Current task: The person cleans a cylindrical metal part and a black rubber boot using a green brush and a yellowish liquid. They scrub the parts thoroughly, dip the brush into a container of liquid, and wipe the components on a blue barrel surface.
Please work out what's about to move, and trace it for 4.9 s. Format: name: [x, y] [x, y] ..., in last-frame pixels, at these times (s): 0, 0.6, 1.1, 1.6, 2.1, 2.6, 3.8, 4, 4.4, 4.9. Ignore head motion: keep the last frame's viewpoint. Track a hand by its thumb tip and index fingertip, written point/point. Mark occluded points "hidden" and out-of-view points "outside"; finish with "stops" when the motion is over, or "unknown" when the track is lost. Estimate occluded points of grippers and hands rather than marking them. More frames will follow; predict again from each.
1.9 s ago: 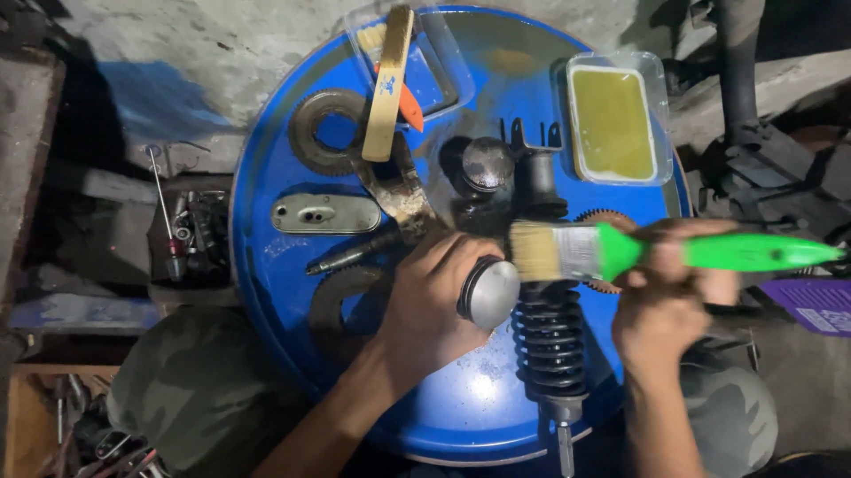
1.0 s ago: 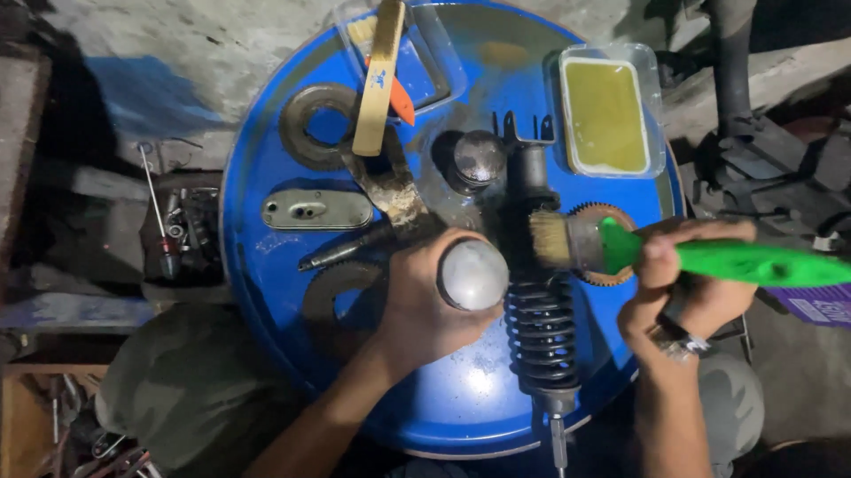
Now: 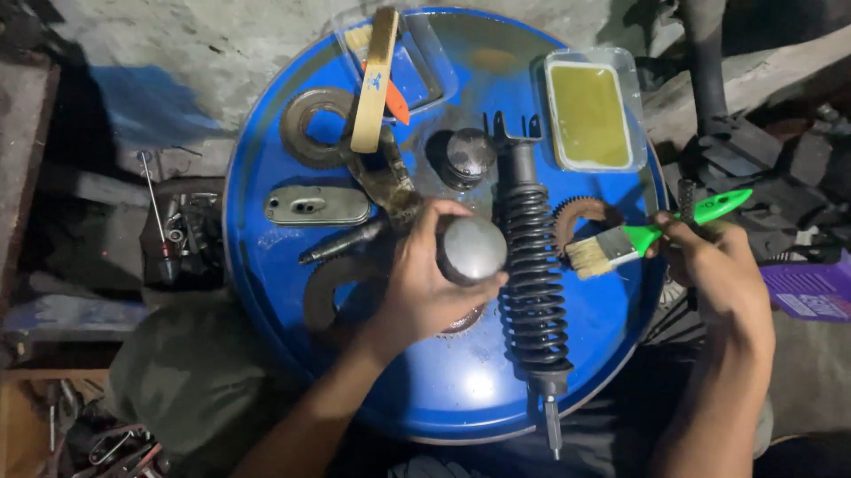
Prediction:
silver metal piston: [471, 250] [460, 247] [464, 237] [453, 235] [470, 216] [455, 204] [457, 235] stops
green-handled paintbrush: [656, 235] [610, 261] [623, 232] stops
small black wire brush: [689, 223] [647, 240] [593, 204] [526, 228] [554, 211] [526, 215] [539, 267] [541, 256] [543, 261] [531, 273]
left hand: [505, 279]/[466, 220] [492, 269]/[481, 232] [487, 259]/[475, 207] [480, 227]/[470, 200] [515, 241]/[486, 182] [487, 220]/[470, 177] [494, 246]/[466, 210] [498, 245]/[466, 216] [491, 256]/[466, 213] [512, 276]/[465, 212]
right hand: [662, 213]/[656, 247] [618, 240]/[653, 283] [565, 217]/[573, 189] [501, 235]/[508, 211] [547, 209]/[536, 194] [525, 214]/[518, 201] [491, 262]/[497, 251] [497, 256]/[506, 238] [493, 274]/[512, 244] [480, 289]/[492, 260]

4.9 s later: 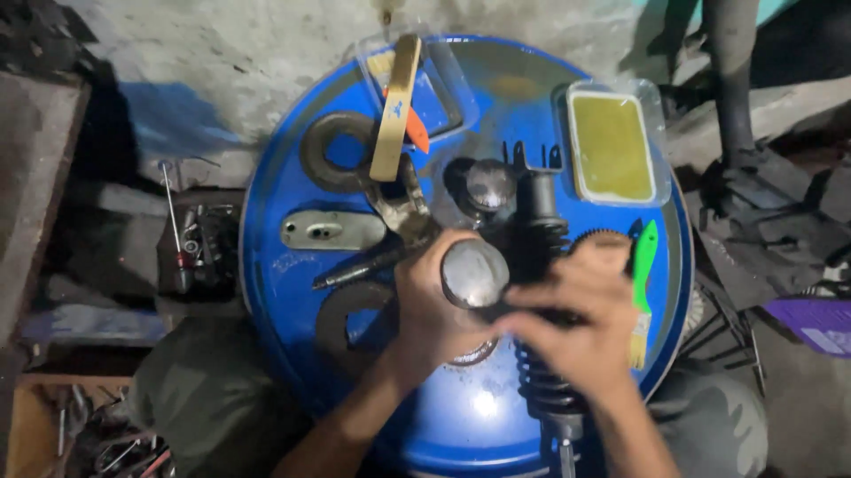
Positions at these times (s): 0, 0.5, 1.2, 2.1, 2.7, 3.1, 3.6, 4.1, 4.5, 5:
silver metal piston: [473, 274] [496, 283] [499, 331] [492, 341] [497, 338] [495, 343] [495, 344] [487, 345] [496, 346] [494, 347]
small black wire brush: [548, 316] [561, 281] [559, 330] [538, 330] [543, 331] [549, 323] [532, 349] [515, 354] [537, 341] [527, 352]
left hand: [529, 319]/[481, 248] [532, 287]/[503, 251] [520, 357]/[516, 320] [517, 370]/[516, 330] [520, 364]/[507, 323] [525, 367]/[506, 325] [515, 382]/[494, 324] [516, 381]/[499, 325] [514, 378]/[501, 329] [511, 381]/[493, 328]
right hand: [494, 330]/[508, 299] [566, 246]/[580, 296] [559, 273]/[579, 327] [564, 283]/[599, 319] [574, 283]/[599, 330] [575, 280]/[593, 321] [557, 298]/[595, 343] [533, 307]/[553, 352] [563, 291]/[602, 331] [553, 303]/[581, 348]

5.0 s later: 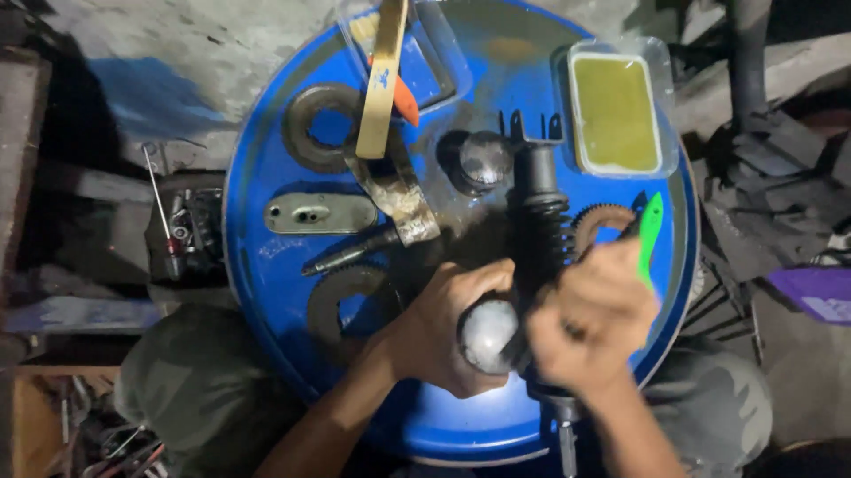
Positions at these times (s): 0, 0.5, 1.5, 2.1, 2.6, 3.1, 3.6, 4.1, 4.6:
silver metal piston: [491, 335] [487, 332] [488, 306] [463, 258] [479, 287] [485, 301] [490, 302] [485, 270] [495, 298]
small black wire brush: [525, 340] [514, 357] [586, 280] [568, 282] [559, 277] [549, 297] [543, 300] [561, 276] [539, 298]
left hand: [508, 369]/[489, 315] [518, 364]/[493, 315] [528, 347]/[509, 294] [525, 291]/[486, 232] [526, 306]/[507, 267] [521, 322]/[512, 296] [528, 304]/[518, 289] [554, 303]/[499, 247] [531, 324]/[511, 276]
right hand: [552, 288]/[582, 335] [530, 307]/[558, 347] [619, 235]/[629, 296] [591, 235]/[607, 303] [577, 226]/[594, 292] [564, 240]/[587, 303] [565, 241]/[590, 301] [580, 223]/[592, 293] [579, 260]/[594, 315]

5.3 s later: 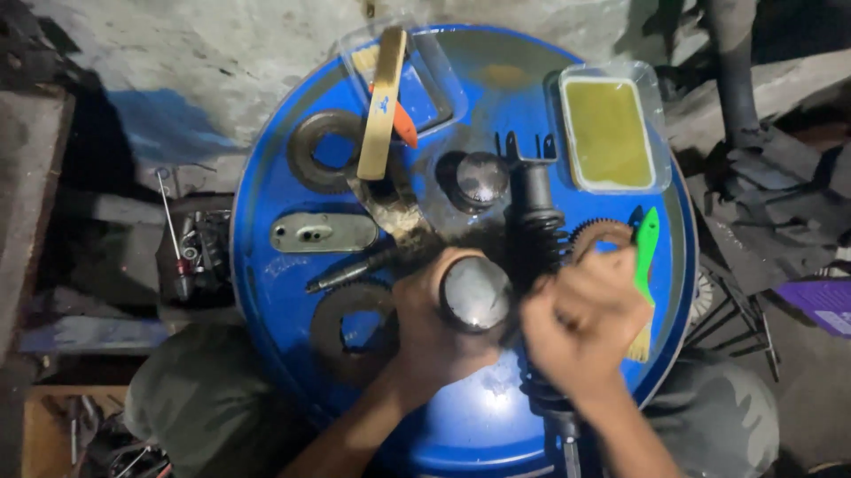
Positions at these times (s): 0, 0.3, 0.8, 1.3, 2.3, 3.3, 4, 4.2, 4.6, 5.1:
small black wire brush: [520, 309] [534, 292] [517, 305] [524, 312] [500, 337] [525, 308] [530, 304] [525, 320] [508, 346] [509, 345]
left hand: [505, 300]/[489, 269] [502, 301]/[483, 270] [488, 290]/[474, 262] [507, 310]/[485, 274] [509, 314]/[478, 265] [506, 315]/[481, 272] [512, 323]/[484, 279] [502, 328]/[484, 278] [511, 331]/[484, 276] [503, 326]/[482, 274]
right hand: [546, 268]/[565, 336] [564, 239]/[587, 303] [544, 255]/[564, 316] [556, 271]/[568, 332] [522, 285]/[552, 351] [557, 261]/[575, 322] [562, 257]/[587, 322] [550, 269]/[575, 332] [535, 286]/[569, 354] [538, 287]/[565, 349]

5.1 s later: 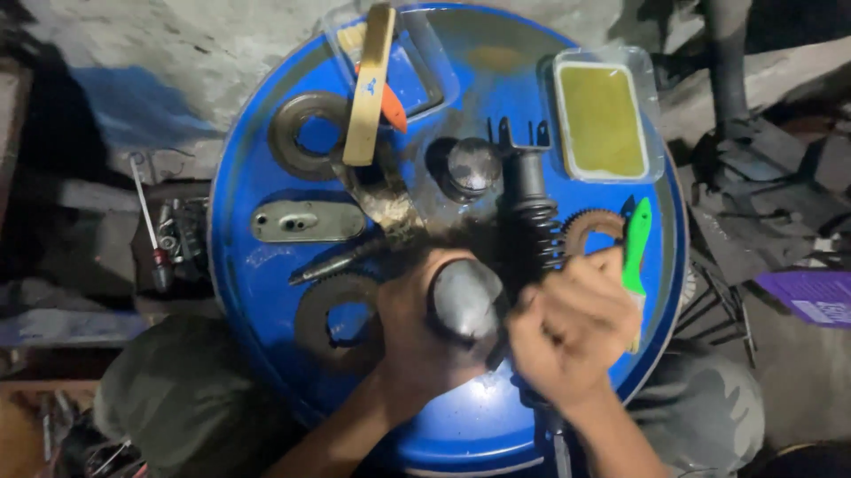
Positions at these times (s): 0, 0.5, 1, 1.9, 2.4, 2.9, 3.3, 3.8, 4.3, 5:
silver metal piston: [464, 300] [468, 297] [484, 292] [465, 289] [463, 286] [479, 293] [477, 290] [469, 289] [463, 283] [463, 284]
small black wire brush: [504, 340] [535, 279] [545, 299] [521, 286] [506, 308] [530, 281] [520, 302] [527, 288] [519, 286] [522, 283]
left hand: [497, 320]/[476, 266] [505, 315]/[485, 271] [512, 319]/[495, 252] [508, 305]/[469, 267] [506, 296]/[472, 260] [507, 306]/[491, 270] [497, 314]/[486, 269] [490, 304]/[473, 265] [492, 297]/[471, 259] [487, 297]/[471, 258]
right hand: [535, 280]/[561, 345] [577, 236]/[593, 302] [580, 245]/[594, 317] [551, 242]/[566, 302] [538, 258]/[549, 315] [558, 227]/[575, 293] [552, 253]/[572, 312] [554, 235]/[575, 295] stops

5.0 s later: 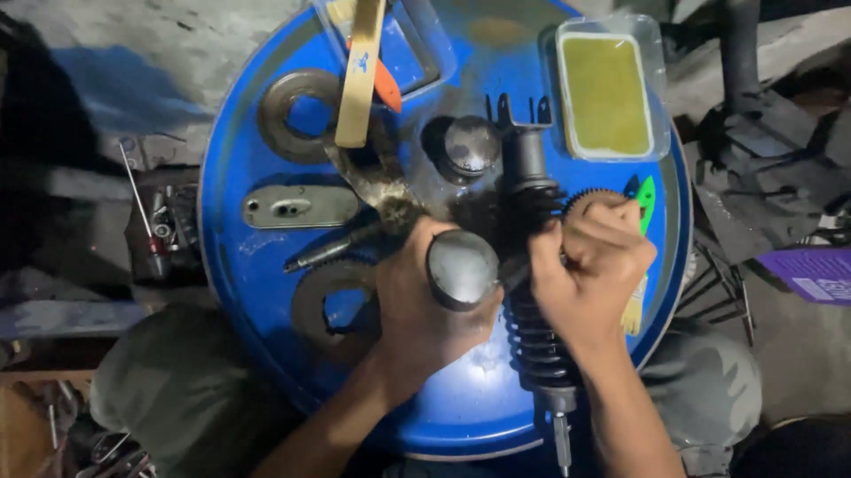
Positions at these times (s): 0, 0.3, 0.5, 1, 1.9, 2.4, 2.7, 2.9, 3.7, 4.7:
silver metal piston: [461, 268] [465, 270] [477, 279] [470, 262] [458, 288] [463, 287] [463, 278] [461, 279] [483, 298] [482, 298]
small black wire brush: [523, 267] [515, 281] [527, 263] [539, 257] [499, 329] [504, 322] [524, 282] [510, 300] [537, 290] [507, 280]
left hand: [487, 281]/[470, 242] [490, 286]/[472, 244] [503, 287]/[485, 257] [516, 274]/[471, 229] [509, 292]/[476, 266] [516, 304]/[478, 266] [502, 308]/[461, 266] [515, 298]/[464, 266] [515, 306]/[492, 261] [470, 317]/[474, 278]
right hand: [554, 213]/[571, 280] [546, 234]/[558, 301] [558, 210]/[576, 281] [582, 213]/[589, 277] [522, 268]/[564, 333] [539, 262]/[573, 326] [558, 238]/[585, 295] [550, 251]/[570, 308] [563, 230]/[590, 305] [544, 236]/[564, 307]

